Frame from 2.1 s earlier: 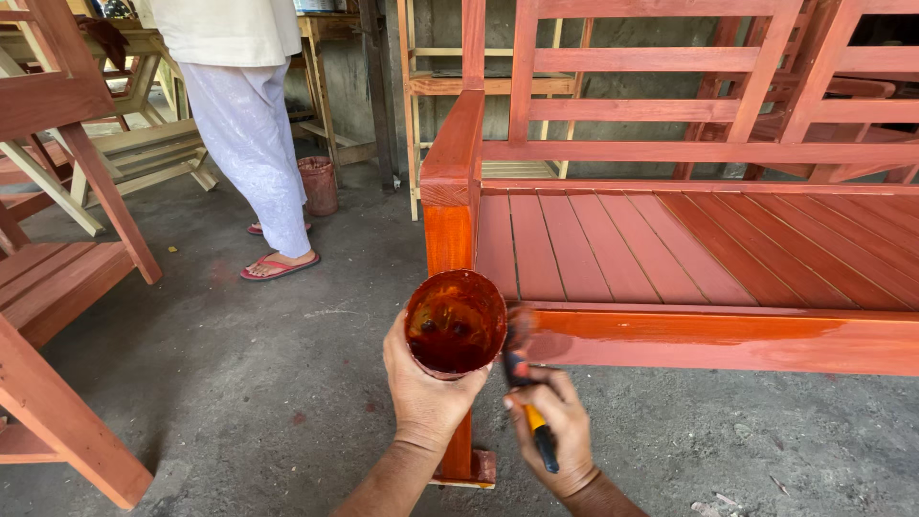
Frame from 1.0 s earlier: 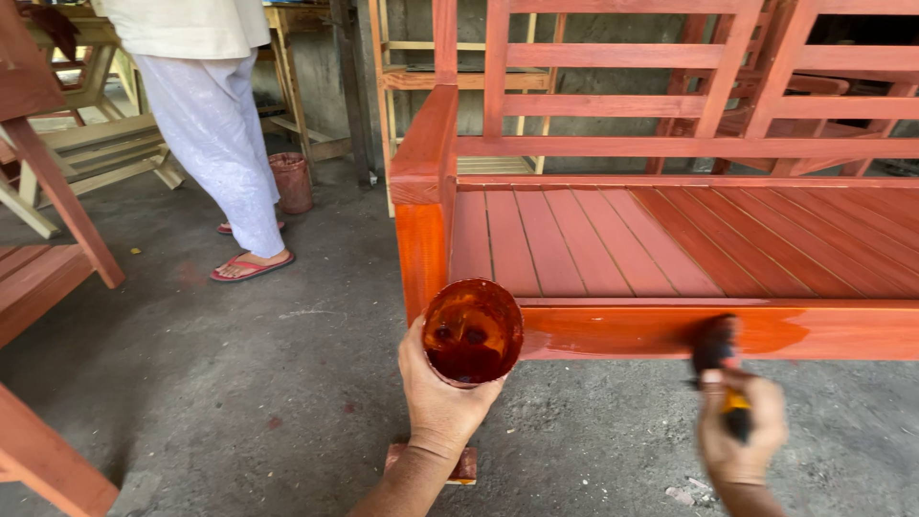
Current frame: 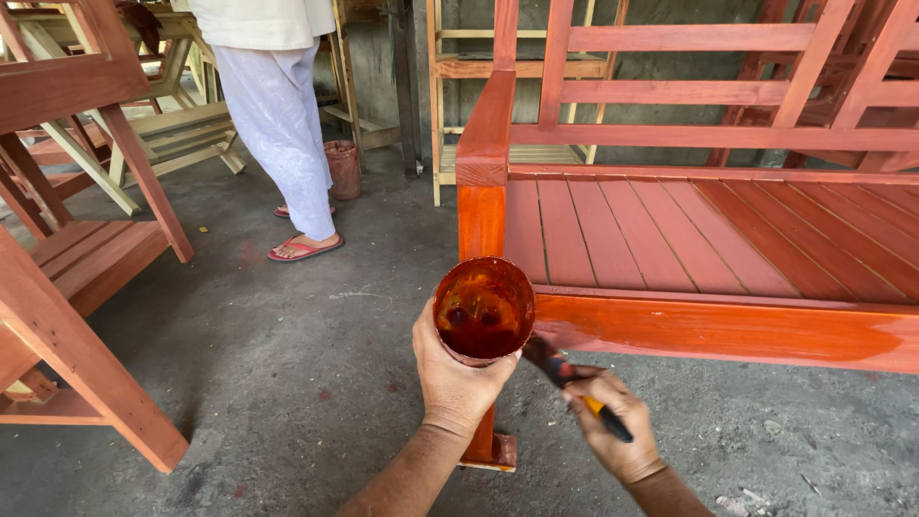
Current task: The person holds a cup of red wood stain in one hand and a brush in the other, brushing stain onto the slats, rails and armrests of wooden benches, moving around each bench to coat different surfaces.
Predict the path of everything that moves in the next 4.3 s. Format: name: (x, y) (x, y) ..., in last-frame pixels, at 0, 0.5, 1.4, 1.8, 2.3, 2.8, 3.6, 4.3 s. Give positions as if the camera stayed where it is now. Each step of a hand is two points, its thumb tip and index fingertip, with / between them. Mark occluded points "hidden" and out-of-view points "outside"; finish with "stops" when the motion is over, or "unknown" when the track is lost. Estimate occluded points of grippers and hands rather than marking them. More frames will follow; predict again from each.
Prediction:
red-stained cup: (484, 312) (479, 311) (466, 304) (464, 307) (512, 307) (502, 299) (529, 305) (532, 309)
paintbrush with yellow and black handle: (577, 388) (577, 373) (571, 358) (604, 310) (721, 291) (725, 322) (803, 323) (849, 378)
left hand: (521, 352)/(439, 294) (518, 353)/(435, 291) (503, 345)/(422, 287) (503, 344)/(420, 288) (546, 349)/(470, 284) (542, 337)/(458, 276) (566, 342)/(484, 280) (572, 350)/(490, 286)
right hand: (563, 401)/(566, 390) (565, 381)/(570, 375) (555, 367)/(561, 362) (603, 305)/(609, 309) (709, 286)/(718, 286) (725, 340)/(714, 329) (801, 337)/(793, 321) (840, 363)/(852, 368)

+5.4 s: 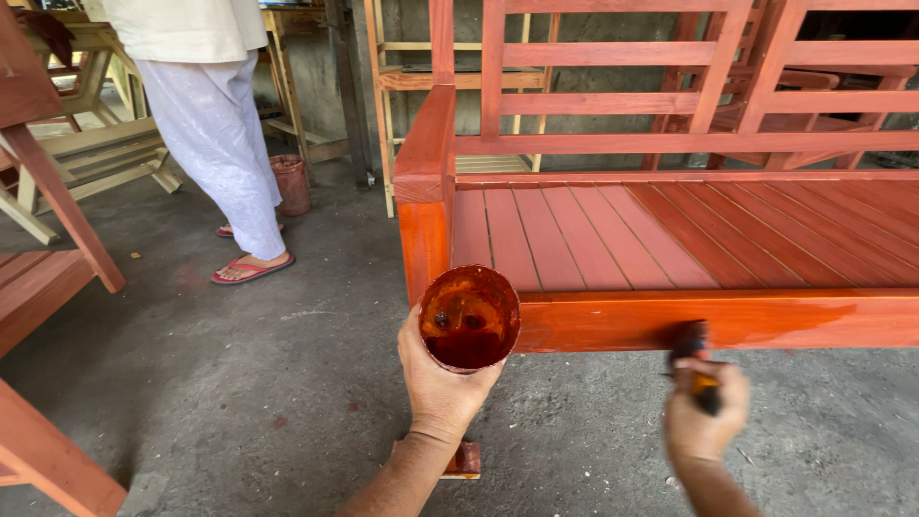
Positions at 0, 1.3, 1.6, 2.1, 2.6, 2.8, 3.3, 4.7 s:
red-stained cup: (470, 319) (447, 325) (463, 357) (471, 354) (429, 339) (420, 337) (427, 336) (460, 335)
paintbrush with yellow and black handle: (696, 369) (566, 332) (570, 334) (498, 371) (600, 320) (548, 371) (521, 385) (606, 367)
left hand: (507, 356)/(424, 300) (479, 368)/(402, 311) (489, 387)/(419, 326) (507, 393)/(436, 328) (462, 379)/(390, 321) (454, 375)/(378, 321) (461, 376)/(387, 323) (495, 373)/(418, 320)
right hand: (682, 365)/(692, 370) (555, 345)/(558, 335) (567, 352)/(558, 347) (505, 385)/(492, 378) (587, 334)/(591, 327) (542, 384)/(537, 379) (520, 400)/(517, 392) (590, 376)/(595, 371)

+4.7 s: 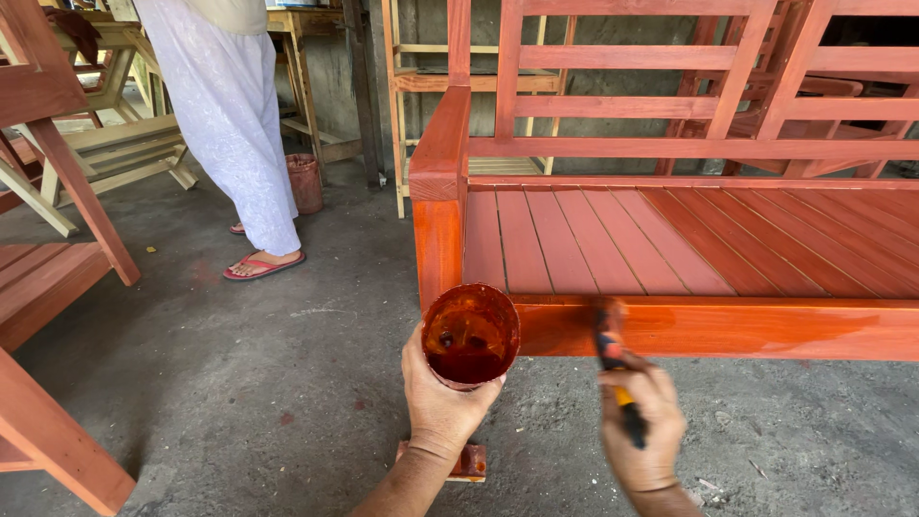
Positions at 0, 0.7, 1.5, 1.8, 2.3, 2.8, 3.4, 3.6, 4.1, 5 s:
red-stained cup: (470, 336) (418, 328) (507, 325) (512, 321) (445, 319) (421, 318) (408, 316) (411, 330) (419, 331) (387, 275)
paintbrush with yellow and black handle: (617, 373) (524, 380) (749, 392) (872, 389) (571, 379) (528, 384) (492, 458) (467, 485) (457, 475) (507, 244)
left hand: (504, 376)/(428, 320) (459, 365)/(381, 314) (541, 365)/(469, 302) (547, 365)/(474, 301) (482, 360)/(405, 304) (462, 358)/(382, 303) (446, 355)/(365, 304) (444, 368)/(362, 318) (448, 374)/(371, 321) (425, 314)/(339, 261)
right hand: (600, 382)/(606, 377) (515, 387)/(521, 383) (741, 396)/(749, 397) (857, 387)/(878, 396) (556, 386)/(564, 384) (520, 400)/(520, 390) (501, 478)/(495, 476) (472, 498)/(470, 499) (459, 489)/(461, 485) (520, 267)/(507, 259)

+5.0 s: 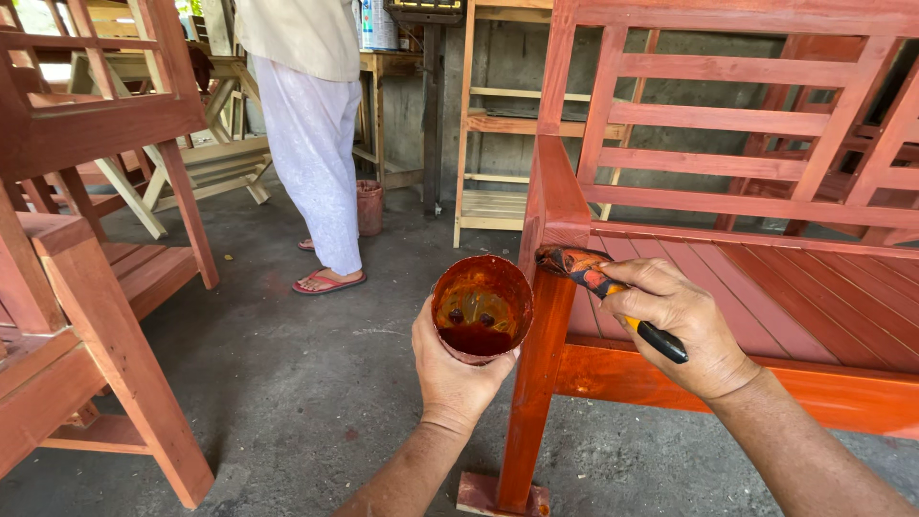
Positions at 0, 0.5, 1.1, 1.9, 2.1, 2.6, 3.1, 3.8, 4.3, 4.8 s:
red-stained cup: (481, 309) (499, 320) (485, 312) (501, 338) (497, 341) (598, 345) (802, 367) (811, 353) (824, 338) (804, 347)
paintbrush with yellow and black handle: (609, 292) (616, 327) (617, 334) (591, 441) (608, 450) (732, 428) outside (914, 474) outside (883, 501)
left hand: (515, 350)/(438, 291) (526, 363)/(458, 301) (514, 354)/(444, 294) (534, 378)/(460, 321) (533, 380)/(459, 326) (640, 388)/(562, 315) (835, 418)/(750, 331) (842, 412)/(758, 322) (854, 394)/(776, 309) (835, 403)/(752, 317)
right hand: (619, 314)/(609, 306) (623, 367)/(610, 349) (622, 379)/(608, 362) (604, 469)/(592, 458) (604, 467)/(602, 460) (732, 447)/(733, 437) outside (882, 475)/(899, 479) outside (846, 494)/(870, 507)

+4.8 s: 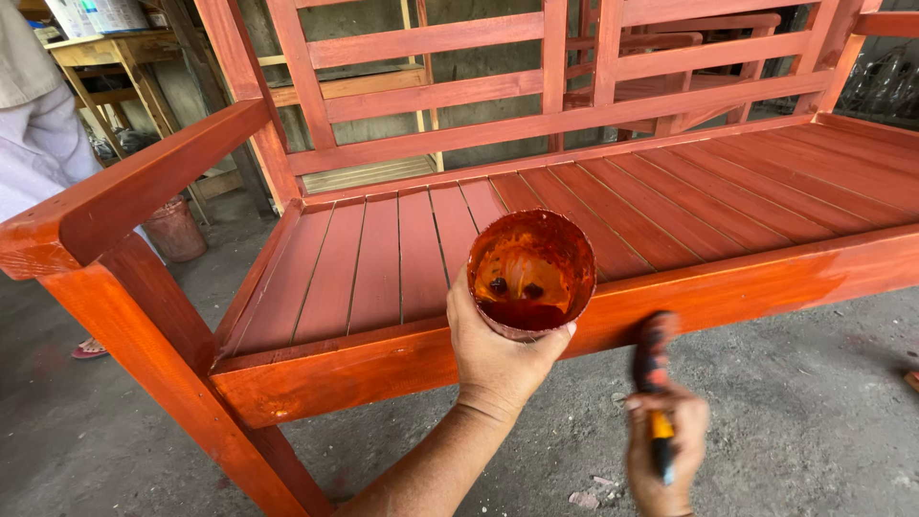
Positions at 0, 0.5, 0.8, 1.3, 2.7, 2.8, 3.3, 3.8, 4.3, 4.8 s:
red-stained cup: (531, 276) (509, 259) (493, 257) (409, 216) (798, 176) (851, 176) (898, 151) (886, 165) (872, 146) (866, 130)
paintbrush with yellow and black handle: (655, 395) (739, 380) (806, 343) (521, 411) outside outside outside outside outside outside
left hand: (568, 326)/(478, 257) (545, 314)/(456, 246) (528, 310)/(439, 246) (446, 272)/(351, 210) (827, 229)/(736, 169) (876, 231)/(779, 164) outside/(818, 145) (904, 220)/(809, 152) (898, 201)/(797, 137) (897, 186)/(793, 125)
right hand: (628, 398)/(645, 405) (735, 387)/(739, 393) (793, 344)/(804, 361) (502, 411)/(508, 408) outside outside outside outside outside (913, 333)/outside

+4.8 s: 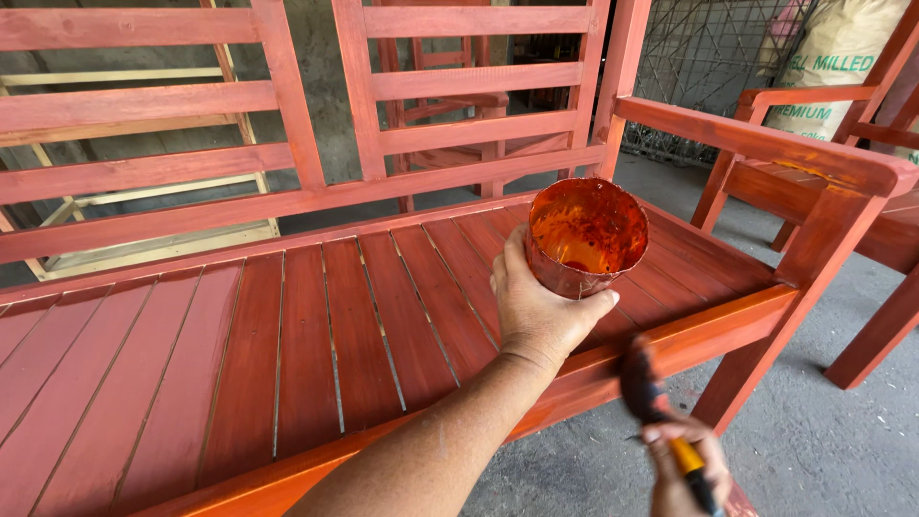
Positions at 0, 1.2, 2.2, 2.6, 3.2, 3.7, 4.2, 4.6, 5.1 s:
red-stained cup: (584, 237) (612, 269) (582, 261) (584, 267) (584, 263) (586, 261) (579, 257) (548, 238) (534, 219)
paintbrush with yellow and black handle: (666, 428) (813, 355) (550, 494) (702, 430) (791, 360) (785, 372) (665, 439) (500, 498) (659, 429)
left hand: (610, 295)/(529, 226) (633, 325)/(559, 252) (608, 320)/(528, 248) (607, 322)/(532, 248) (603, 319)/(535, 244) (609, 317)/(537, 244) (603, 312)/(523, 243) (578, 296)/(494, 225) (566, 276)/(478, 209)
right hand: (651, 419)/(660, 422) (803, 352)/(819, 352) (536, 457)/(546, 459) (696, 430)/(706, 440) (776, 358)/(792, 360) (775, 357)/(794, 363) (644, 426)/(654, 430) (489, 466)/(500, 442) (648, 428)/(655, 432)

